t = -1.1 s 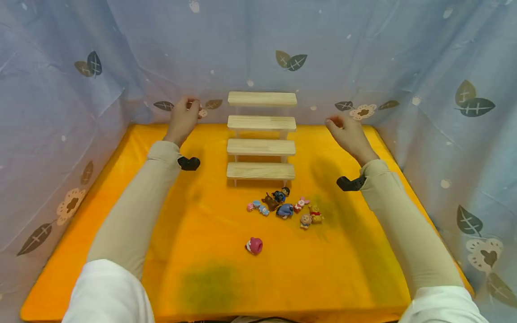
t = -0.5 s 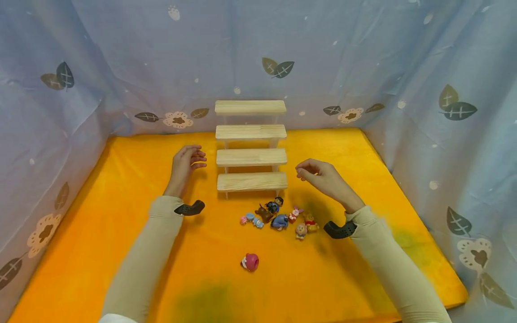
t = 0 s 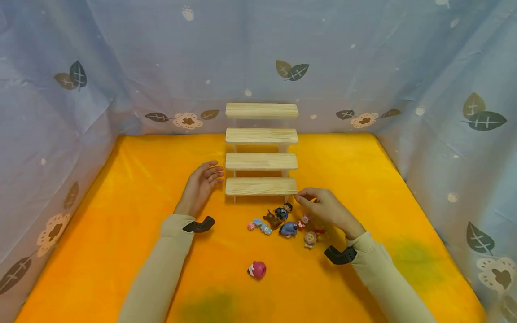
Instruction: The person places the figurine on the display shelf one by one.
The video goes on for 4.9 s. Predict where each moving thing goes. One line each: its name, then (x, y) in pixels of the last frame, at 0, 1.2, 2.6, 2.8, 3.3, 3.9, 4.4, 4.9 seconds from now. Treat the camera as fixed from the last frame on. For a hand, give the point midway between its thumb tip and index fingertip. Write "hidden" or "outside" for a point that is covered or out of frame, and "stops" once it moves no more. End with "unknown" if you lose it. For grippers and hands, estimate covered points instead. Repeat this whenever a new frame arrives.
black and blue toy person figurine: (284, 211) (282, 213) (280, 190) (277, 183) (287, 177) (291, 174) stops
left hand: (213, 162) (218, 171) stops
right hand: (298, 199) (287, 210) (282, 185) (280, 178) (290, 172) (294, 169) stops

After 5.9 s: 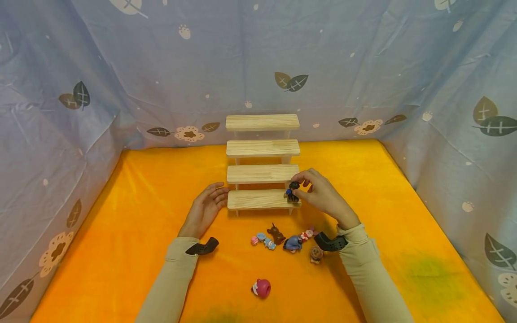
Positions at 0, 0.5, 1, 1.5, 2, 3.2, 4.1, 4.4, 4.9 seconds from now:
right hand: (294, 188) (293, 188) (294, 187) (295, 188) (295, 188) (277, 202) (259, 219) (258, 222) (256, 228)

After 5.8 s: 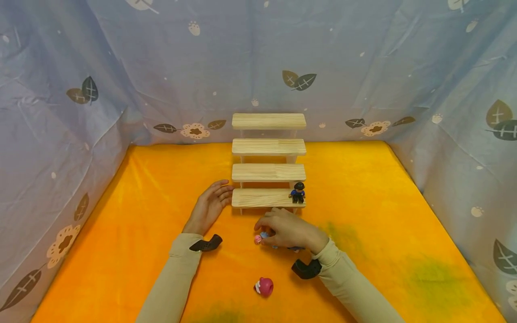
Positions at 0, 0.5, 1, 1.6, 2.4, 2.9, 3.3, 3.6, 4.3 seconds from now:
small round light blue figurine: (264, 235) (264, 235) (266, 229) (271, 217) (280, 199) (281, 195) stops
right hand: (258, 238) (262, 239) (265, 232) (270, 220) (278, 202) (281, 195) (281, 196) (281, 196) (290, 186)

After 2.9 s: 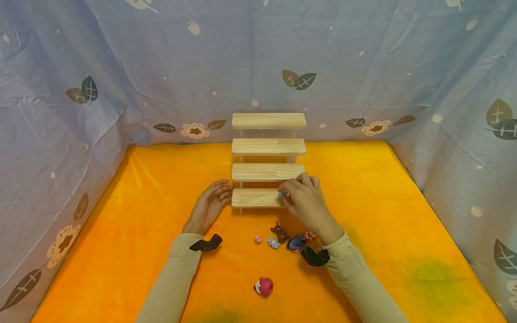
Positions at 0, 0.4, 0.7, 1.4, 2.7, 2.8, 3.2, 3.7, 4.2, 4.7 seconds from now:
right hand: (281, 195) (281, 195) (281, 196) (290, 186) (293, 189) (293, 188) (277, 196) (260, 215) (253, 232) (253, 238)

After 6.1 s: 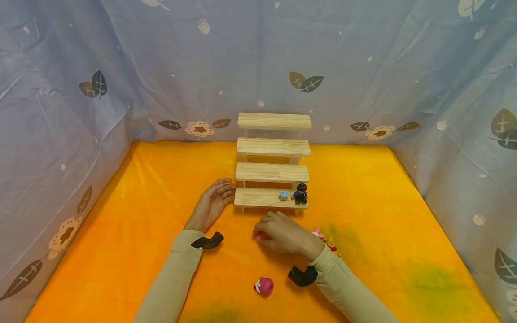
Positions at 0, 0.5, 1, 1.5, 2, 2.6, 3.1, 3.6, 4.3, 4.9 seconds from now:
small pink figurine: (259, 236) (259, 236) (256, 234) (256, 225) (256, 206) (269, 191) stops
right hand: (258, 242) (257, 240) (254, 238) (254, 228) (255, 208) (267, 194) (268, 194) (267, 196) (267, 196) (267, 191)

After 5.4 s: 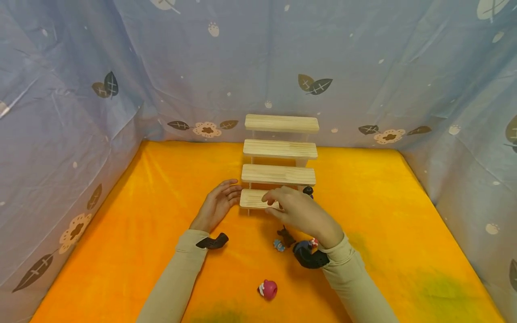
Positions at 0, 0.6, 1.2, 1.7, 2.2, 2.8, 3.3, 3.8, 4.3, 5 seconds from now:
small blue and white figurine: (279, 245) (279, 245) (279, 245) (279, 245) (279, 245) (279, 245) (276, 244) (278, 244) (273, 240) (272, 234)
right hand: (266, 207) (265, 215) (272, 218) (277, 227) (274, 237) (274, 244) (276, 247) (278, 250) (272, 245) (271, 238)

